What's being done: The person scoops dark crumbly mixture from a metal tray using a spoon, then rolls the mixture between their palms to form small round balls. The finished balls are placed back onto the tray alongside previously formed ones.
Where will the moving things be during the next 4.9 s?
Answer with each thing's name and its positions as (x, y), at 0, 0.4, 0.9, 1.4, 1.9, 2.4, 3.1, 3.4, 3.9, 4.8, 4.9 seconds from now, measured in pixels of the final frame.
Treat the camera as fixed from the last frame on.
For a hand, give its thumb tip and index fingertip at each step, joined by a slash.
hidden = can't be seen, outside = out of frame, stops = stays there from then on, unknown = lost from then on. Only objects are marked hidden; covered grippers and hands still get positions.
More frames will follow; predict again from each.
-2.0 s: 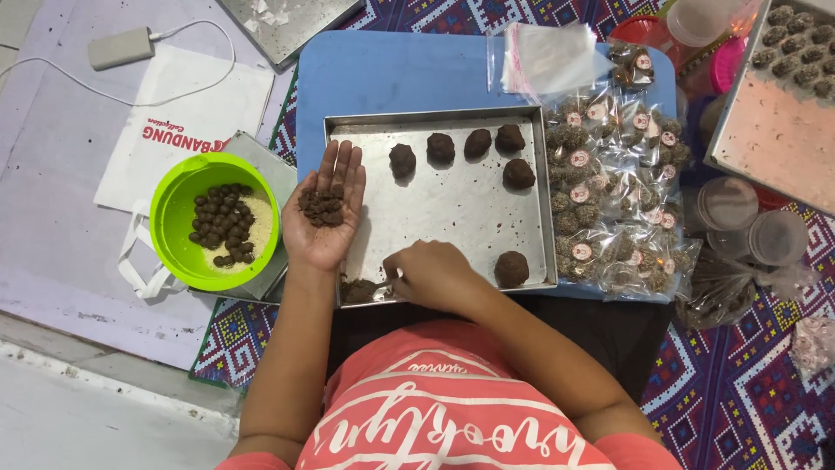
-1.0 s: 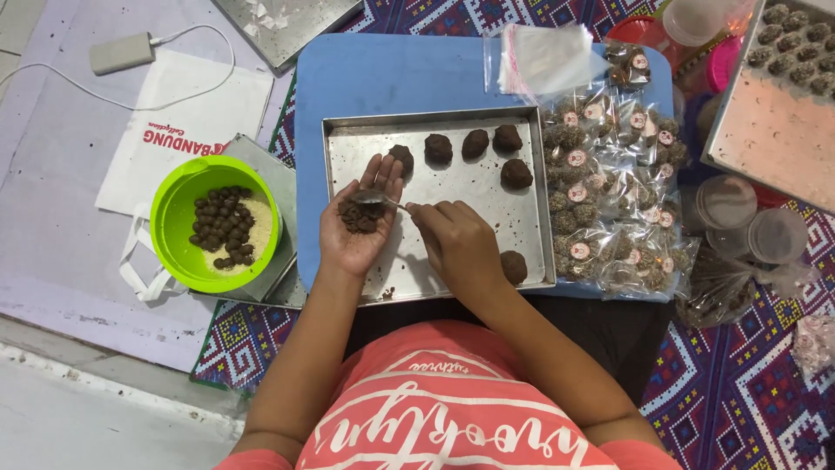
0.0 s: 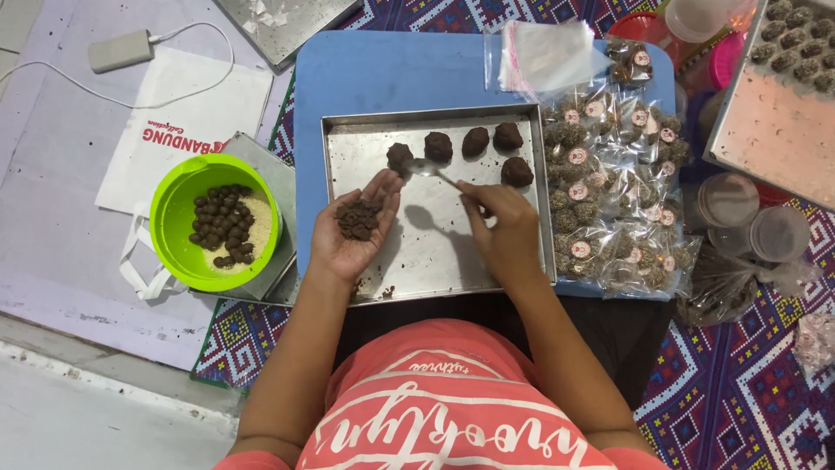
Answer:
metal spoon: (451, 183) (406, 266) (374, 262) (414, 259) (386, 291) (384, 281) (384, 285) (415, 259) (418, 200) (479, 202) (480, 205)
dark chocolate dough lump: (356, 218) (337, 204) (336, 202) (334, 204) (339, 205) (336, 202) (335, 204) (337, 206) (375, 212) (388, 218) (389, 220)
left hand: (359, 192)/(383, 172) (337, 174)/(364, 152) (335, 174)/(359, 151) (333, 177)/(356, 153) (338, 176)/(361, 154) (335, 176)/(359, 152) (333, 173)/(357, 150) (334, 176)/(358, 153) (376, 182)/(402, 160) (392, 194)/(421, 178) (393, 195)/(421, 179)
right hand: (464, 197)/(456, 190) (431, 285)/(417, 274) (398, 283)/(391, 273) (441, 282)/(428, 268) (410, 309)/(405, 306) (402, 283)/(400, 278) (404, 282)/(398, 284) (435, 256)/(422, 254) (447, 215)/(429, 206) (504, 213)/(488, 207) (506, 216)/(489, 210)

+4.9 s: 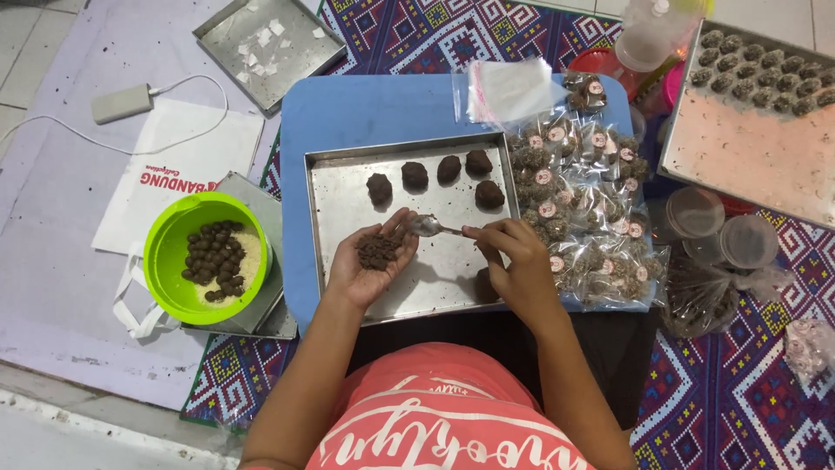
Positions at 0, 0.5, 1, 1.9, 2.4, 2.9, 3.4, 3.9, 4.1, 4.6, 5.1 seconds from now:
metal spoon: (455, 231) (446, 241) (469, 233) (501, 242) (501, 250) (499, 251) (497, 264) stops
dark chocolate dough lump: (376, 251) (387, 255) (389, 256) (377, 260) (377, 262) (373, 261) (380, 254) (402, 252) (408, 252) (435, 241) (453, 229)
left hand: (378, 227)/(404, 211) (390, 231)/(414, 216) (390, 233)/(413, 222) (383, 226)/(369, 245) (377, 224)/(369, 247) (369, 222)/(366, 249) (363, 218)/(373, 236) (361, 226)/(410, 221) (361, 221)/(418, 224) (400, 230)/(411, 234) (363, 225)/(396, 204)
right hand: (482, 241)/(465, 235) (469, 250)/(456, 239) (491, 244)/(480, 235) (518, 258)/(512, 248) (517, 268)/(508, 251) (517, 269)/(507, 256) (467, 246)/(452, 232) (380, 239)/(368, 226) (388, 232)/(375, 238) (446, 197)/(437, 223) (477, 197)/(458, 210)

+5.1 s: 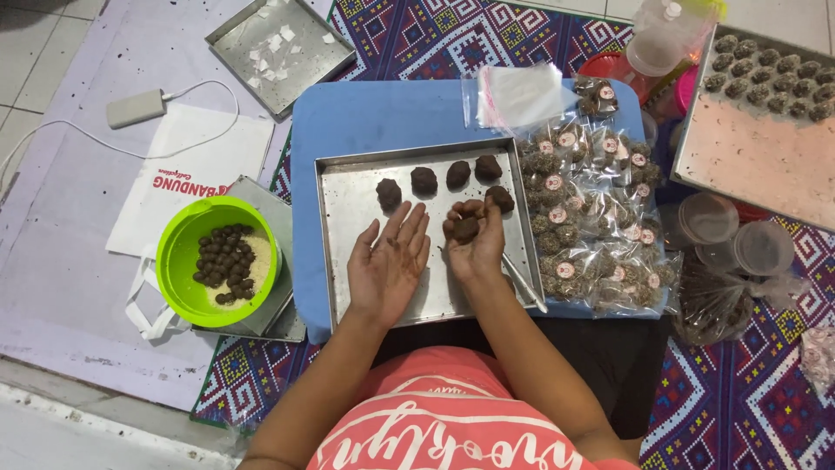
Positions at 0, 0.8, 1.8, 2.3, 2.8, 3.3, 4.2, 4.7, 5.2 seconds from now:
dark chocolate dough lump: (465, 228) (438, 249) (429, 265) (450, 251) (453, 254) (435, 239) (450, 246) (448, 249) (444, 241)
left hand: (376, 223)/(408, 202) (476, 269)/(451, 202) (445, 240)/(405, 178) (410, 234)/(392, 184) (387, 228)/(396, 196) (385, 225)/(397, 200) (390, 229)/(407, 212) stops
right hand: (489, 196)/(470, 209) (443, 210)/(427, 212) (423, 230)/(418, 223) (453, 209)/(451, 237) (448, 203)/(457, 239) (434, 221)/(426, 216) (453, 205)/(454, 242) (449, 208)/(447, 236) (440, 217)/(427, 212)

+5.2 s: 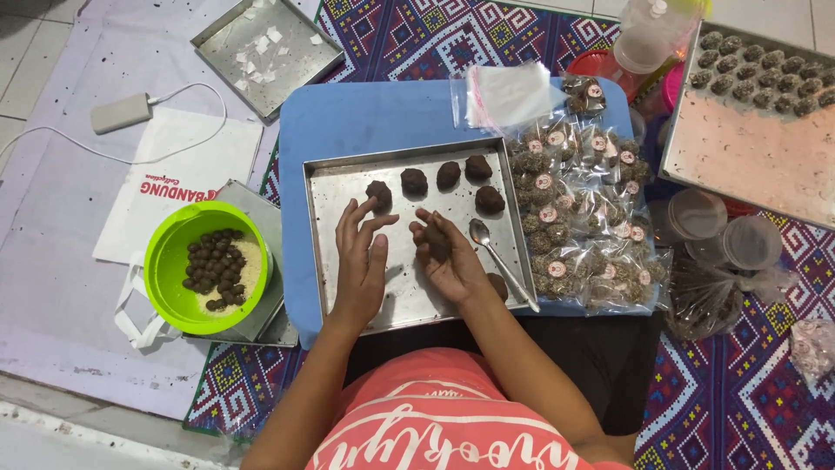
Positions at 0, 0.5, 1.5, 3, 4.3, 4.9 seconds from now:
dark chocolate dough lump: (437, 243) (446, 253) (439, 239) (448, 250) stops
right hand: (433, 219)/(420, 214) (446, 209)/(451, 249) (436, 220)/(433, 221) (451, 212)/(455, 247) (453, 211)/(465, 253) (455, 210)/(463, 250)

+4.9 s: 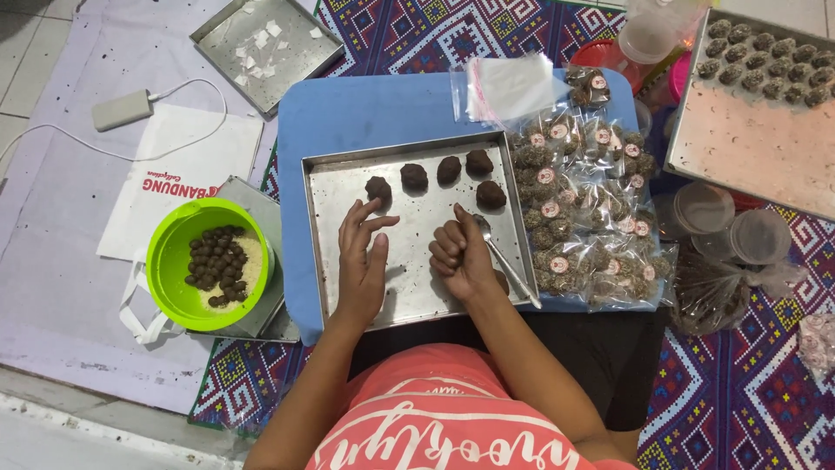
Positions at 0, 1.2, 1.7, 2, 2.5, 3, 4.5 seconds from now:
dark chocolate dough lump: (454, 248) (412, 241) (414, 242) (420, 243) (438, 238) (452, 238) (444, 249)
left hand: (381, 234)/(398, 220) (408, 244)/(407, 227) (416, 242)/(414, 228) (420, 241)/(421, 229) (437, 234)/(440, 224) (415, 210)/(439, 195) (438, 196)/(456, 181)
right hand: (456, 205)/(465, 246) (412, 243)/(409, 230) (417, 246)/(412, 232) (423, 244)/(419, 230) (453, 228)/(445, 216) (454, 243)/(449, 224) (440, 247)/(431, 246)

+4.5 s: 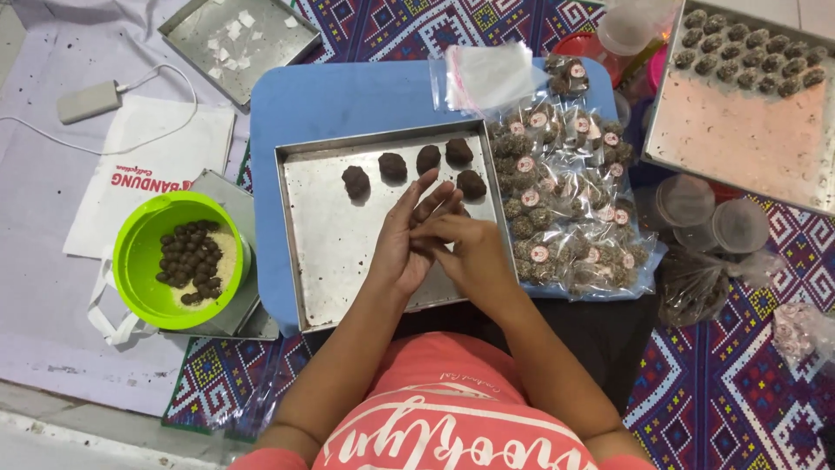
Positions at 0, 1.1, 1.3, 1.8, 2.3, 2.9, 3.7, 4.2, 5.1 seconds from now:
dark chocolate dough lump: (421, 242) (417, 226) (416, 221) (422, 214) (409, 224) (411, 235) (413, 242) (414, 238) (405, 249)
left hand: (416, 188)/(434, 173) (375, 164)/(431, 139) (379, 162)/(435, 141) (388, 165)/(430, 143) (388, 174)/(424, 150) (395, 177)/(439, 159) (397, 183)/(439, 164) (394, 182)/(435, 158) (382, 181)/(426, 153)
right hand: (416, 239)/(407, 238) (414, 221)/(399, 219) (420, 222)/(405, 213) (422, 208)/(414, 198) (402, 226)/(392, 220) (411, 227)/(396, 226) (404, 243)/(398, 226) (404, 239)/(396, 228) (403, 292)/(382, 255)

